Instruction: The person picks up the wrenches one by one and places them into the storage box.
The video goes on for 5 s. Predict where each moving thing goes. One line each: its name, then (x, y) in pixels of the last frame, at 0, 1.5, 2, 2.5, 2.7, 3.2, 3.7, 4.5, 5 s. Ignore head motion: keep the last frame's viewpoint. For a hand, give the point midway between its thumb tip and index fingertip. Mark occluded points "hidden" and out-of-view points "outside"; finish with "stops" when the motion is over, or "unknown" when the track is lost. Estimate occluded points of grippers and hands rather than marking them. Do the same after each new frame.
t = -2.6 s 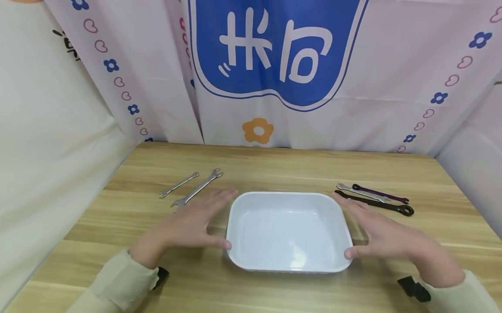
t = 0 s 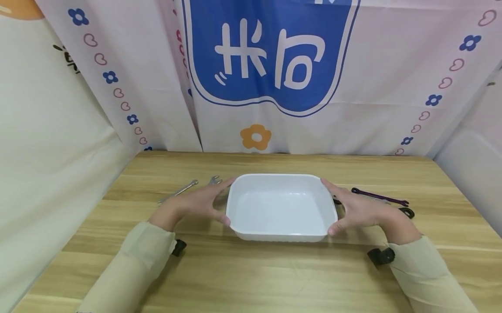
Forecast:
white rectangular storage box: (282, 207) (279, 195) stops
large silver open-end wrench: (377, 221) (377, 221) (377, 221) (377, 221) (377, 221) (377, 221) (383, 222) (386, 228) (386, 229)
left hand: (231, 200) (229, 186) stops
right hand: (318, 203) (315, 191) (315, 190) (338, 189) (354, 194) (369, 213) (368, 221) (364, 227) (369, 226)

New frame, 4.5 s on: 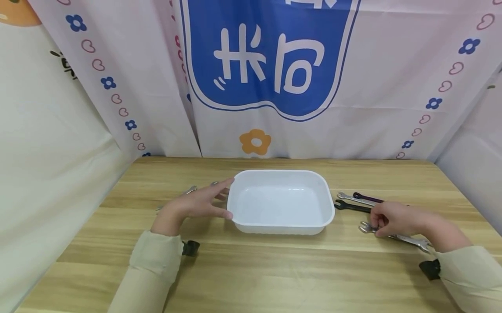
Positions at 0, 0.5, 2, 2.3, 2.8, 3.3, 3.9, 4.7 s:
large silver open-end wrench: (395, 237) (395, 237) (382, 201) (368, 199) (341, 194) (317, 195) (301, 200) (294, 210)
right hand: (367, 233) (372, 231) (353, 199) (341, 197) (316, 194) (293, 197) (275, 202) (268, 212)

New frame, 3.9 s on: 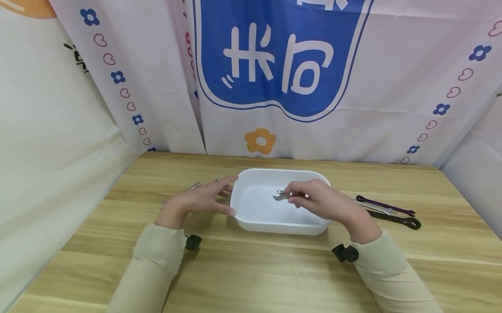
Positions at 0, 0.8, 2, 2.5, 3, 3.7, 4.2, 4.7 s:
large silver open-end wrench: (306, 199) (299, 209) (298, 219) (297, 223) stops
right hand: (280, 201) (272, 211) (279, 221) (281, 221) (281, 221) (289, 208) (306, 195) (331, 188)

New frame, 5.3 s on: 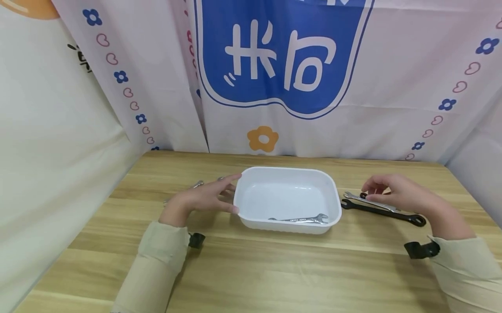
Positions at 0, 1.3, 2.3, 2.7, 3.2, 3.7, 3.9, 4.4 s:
right hand: (357, 196) (359, 211) (360, 212) (360, 211) (359, 211) (360, 212) (360, 211) (367, 205)

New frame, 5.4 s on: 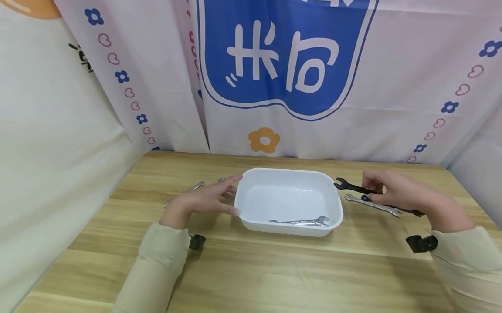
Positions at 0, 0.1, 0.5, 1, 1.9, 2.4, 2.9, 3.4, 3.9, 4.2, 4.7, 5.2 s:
black combination wrench: (379, 194) (375, 193) (363, 190) (349, 188) (315, 192) (301, 193) (296, 199) (293, 206) (294, 209) stops
right hand: (360, 195) (357, 194) (343, 192) (330, 191) (299, 195) (287, 196) (281, 201) (278, 208) (279, 211) (278, 212) stops

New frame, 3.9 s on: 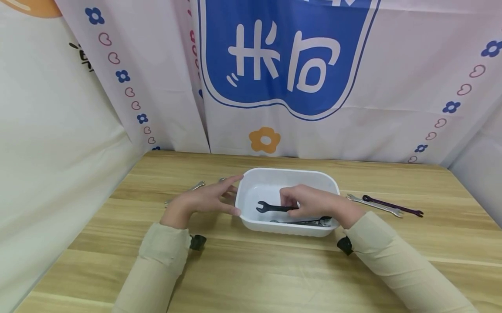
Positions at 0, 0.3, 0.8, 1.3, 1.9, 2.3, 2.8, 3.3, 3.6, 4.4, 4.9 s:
right hand: (280, 211) (279, 212) (277, 213) (276, 214) (277, 216) (284, 211) (303, 195) (335, 187) (346, 188) (351, 202) (355, 210)

